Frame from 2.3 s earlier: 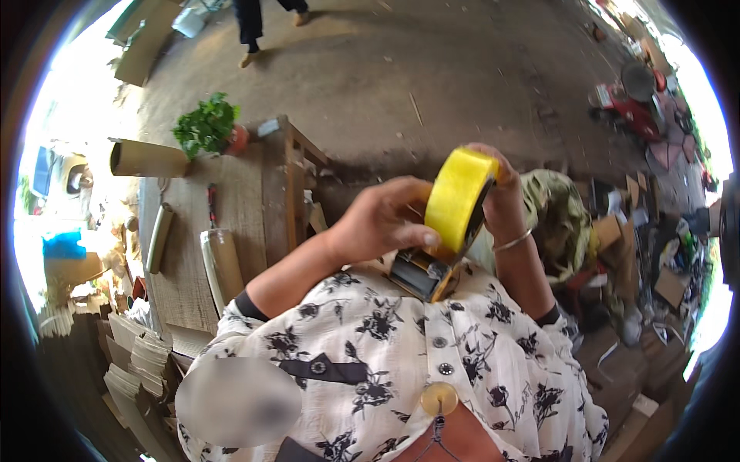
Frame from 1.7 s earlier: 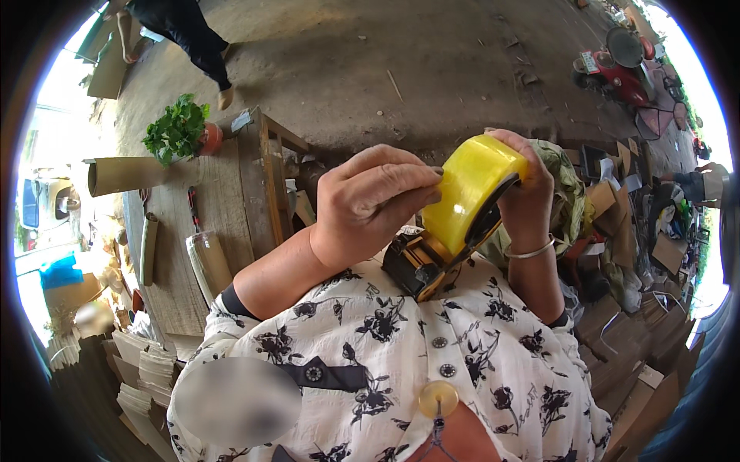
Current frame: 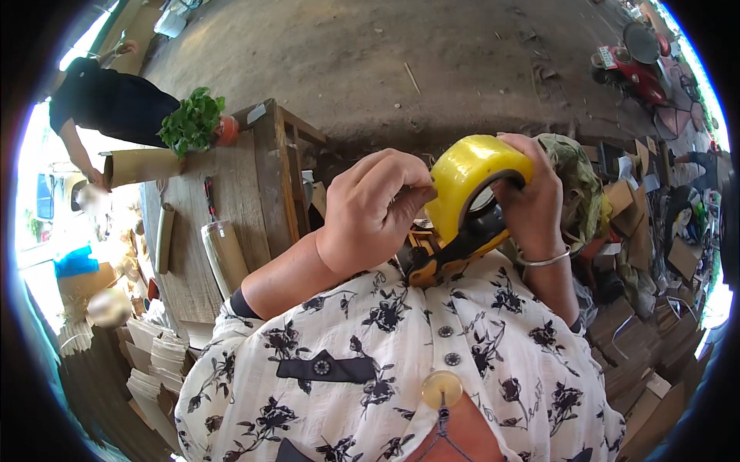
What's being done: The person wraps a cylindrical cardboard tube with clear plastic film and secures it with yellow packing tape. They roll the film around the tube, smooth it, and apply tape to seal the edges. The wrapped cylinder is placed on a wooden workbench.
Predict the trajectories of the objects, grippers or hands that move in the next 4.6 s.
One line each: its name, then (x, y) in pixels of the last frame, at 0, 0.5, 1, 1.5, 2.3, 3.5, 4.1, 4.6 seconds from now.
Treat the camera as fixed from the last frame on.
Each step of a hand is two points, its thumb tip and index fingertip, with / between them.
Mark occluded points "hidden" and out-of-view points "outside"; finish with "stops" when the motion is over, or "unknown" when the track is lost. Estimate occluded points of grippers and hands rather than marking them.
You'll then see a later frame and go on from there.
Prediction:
yellow tape dispenser with tape roll: (467, 215) (464, 211) (454, 206) (460, 209) (456, 209) (430, 210) (446, 204) (463, 218)
left hand: (428, 188)/(422, 181) (448, 213)/(444, 211) (424, 192)/(417, 172) (415, 192)/(409, 112) (424, 191)/(426, 185) (416, 180)/(415, 184) (409, 161)/(414, 169) (413, 165)/(415, 170)
right hand: (495, 174)/(500, 142) (485, 171)/(493, 142) (475, 168)/(483, 152) (476, 175)/(486, 156) (477, 178)/(487, 159) (439, 193)/(443, 178) (448, 235)/(450, 181) (461, 242)/(470, 200)

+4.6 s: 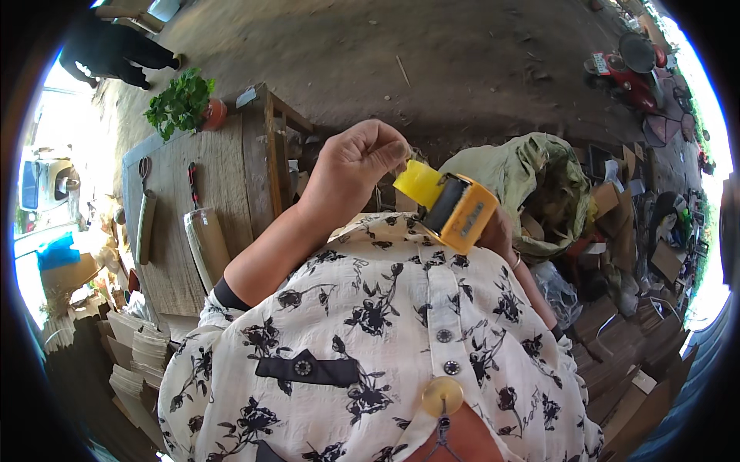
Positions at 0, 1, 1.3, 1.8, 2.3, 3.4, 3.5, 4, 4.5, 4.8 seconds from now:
yellow tape dispenser with tape roll: (451, 208) (419, 179) (427, 186) (458, 193) (452, 186) (498, 176) (498, 175) (496, 165) (461, 126) (441, 136)
crumpled strip of clear tape: hidden hidden hidden hidden hidden (400, 108) (399, 121) (405, 111) (364, 83) (323, 60)
left hand: (405, 147)/(406, 153) (402, 121)/(392, 130) (398, 136)/(399, 137) (429, 138)/(426, 135) (456, 151)/(448, 147) (389, 54)/(378, 53) (418, 88)/(399, 67) (429, 142)/(416, 115) (379, 118)/(357, 90) (325, 86)/(313, 62)
right hand: (447, 234)/(459, 190) (426, 201)/(438, 157) (429, 215)/(444, 168) (445, 219)/(472, 176) (433, 214)/(451, 166) (485, 207)/(499, 183) (487, 204)/(500, 180) (468, 199)/(506, 150) (442, 181)/(484, 102) (418, 204)/(420, 142)

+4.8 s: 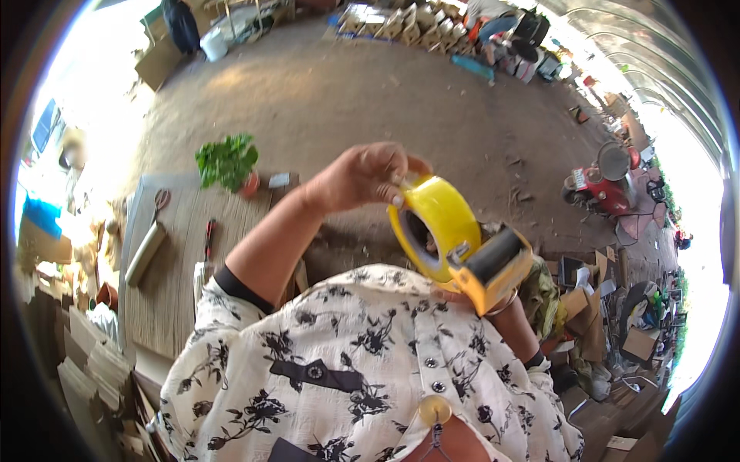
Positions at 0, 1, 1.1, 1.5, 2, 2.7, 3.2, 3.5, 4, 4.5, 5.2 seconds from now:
yellow tape dispenser with tape roll: (458, 243) (418, 244) (414, 247) (404, 250) (398, 246) (396, 242) (396, 237) (388, 242) (399, 247) stops
crumpled strip of clear tape: (404, 182) (387, 186) (381, 188) (353, 193) hidden hidden hidden hidden hidden hidden hidden
left hand: (402, 200)/(396, 181) (391, 188)/(374, 185) (387, 194)/(368, 191) (367, 225)/(364, 189) (351, 231)/(353, 227) (357, 226)/(364, 230) (379, 225)/(368, 237) (365, 205)/(361, 222) (360, 227)/(345, 222) (363, 239)/(345, 238) (363, 260)/(366, 248)
right hand: (431, 286)/(440, 245) (442, 258)/(439, 234) (438, 262)/(435, 238) (424, 267)/(424, 243) (423, 271)/(414, 244) (422, 269)/(409, 241) (418, 266)/(391, 235) (411, 260)/(388, 242) (415, 262)/(399, 260) (416, 270)/(398, 265) (418, 265)/(401, 258)

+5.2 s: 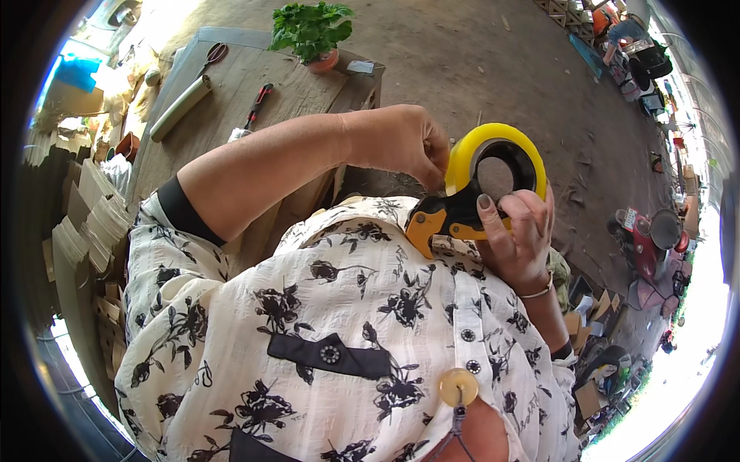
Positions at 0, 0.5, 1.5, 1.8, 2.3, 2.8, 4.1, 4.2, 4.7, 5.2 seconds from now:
yellow tape dispenser with tape roll: (480, 192) (481, 195) (481, 200) (477, 195) (465, 199) (471, 193) (449, 195) (450, 192) (462, 187) (400, 125)
crumpled strip of clear tape: hidden hidden hidden hidden hidden hidden hidden hidden (448, 139) (352, 115)
left hand: (436, 183)/(440, 172) (438, 175)/(439, 174) (439, 200)/(446, 192) (432, 178)/(427, 170) (430, 178)/(435, 172) (437, 164)/(446, 164) (469, 165)/(452, 162) (468, 154)/(450, 151) (437, 107)/(416, 95) (425, 163)/(415, 157)
right hand: (485, 215)/(479, 201) (485, 219)/(478, 209) (484, 225)/(478, 206) (488, 224)/(481, 196) (482, 229)/(472, 203) (483, 232)/(485, 193) (441, 224)/(459, 187) (438, 222)/(459, 180) (439, 215)/(472, 169) (402, 163)/(415, 117)

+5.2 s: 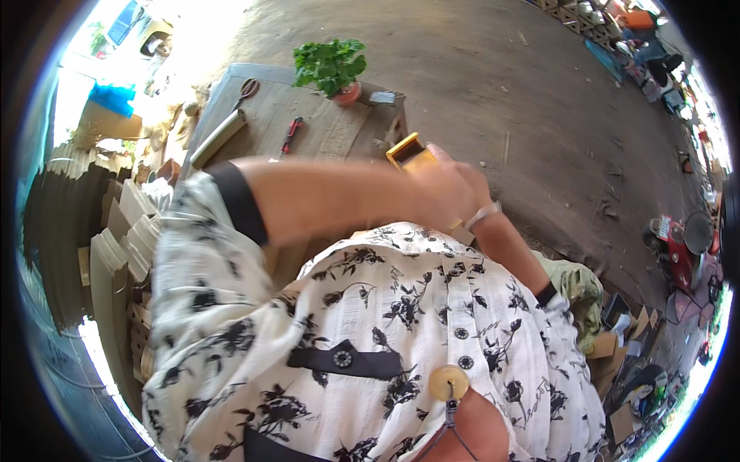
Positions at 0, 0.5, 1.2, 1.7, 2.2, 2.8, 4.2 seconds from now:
yellow tape dispenser with tape roll: (410, 155) (372, 140) (347, 130) (352, 127) stops
crumpled strip of clear tape: (372, 147) (323, 139) (376, 118) (497, 181) (530, 213) (567, 197) hidden
left hand: (438, 189)/(430, 183) (329, 154)/(334, 135) (371, 122)/(376, 126) (421, 139)/(420, 142) (541, 204)/(547, 201) (556, 183)/(564, 174) (543, 171)/(577, 184)
right hand: (424, 189)/(435, 146) (367, 166)/(364, 139) (392, 118)/(398, 119) (517, 174)/(522, 175) (536, 217)/(567, 208) (567, 208)/(584, 212) (533, 183)/(565, 160)

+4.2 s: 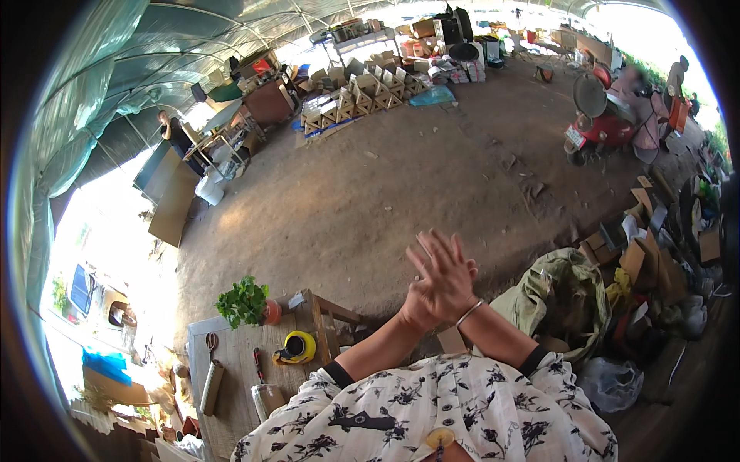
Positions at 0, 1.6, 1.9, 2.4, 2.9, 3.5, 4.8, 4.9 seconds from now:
yellow tape dispenser with tape roll: (295, 349) (295, 349) (295, 349) (295, 349) (295, 349) (302, 353) (265, 392) (264, 391)
rolled cardboard tube with taped end: (268, 402) (268, 402) (268, 402) (289, 438) (284, 432) (291, 418) (305, 414) (305, 414)
left hand: (404, 273)/(434, 250) (390, 368)/(394, 366) (352, 406)/(352, 402) (305, 400)/(294, 403) (344, 403)/(314, 394) (351, 410)/(319, 403) (309, 383)/(317, 380) (309, 384)/(316, 381)
right hand: (407, 286)/(409, 248) (443, 349)/(436, 345) (426, 356)/(421, 353) (382, 386)/(380, 381) (356, 365)/(351, 359) (350, 351)/(326, 335) (334, 369)/(306, 367) (334, 369)/(305, 368)

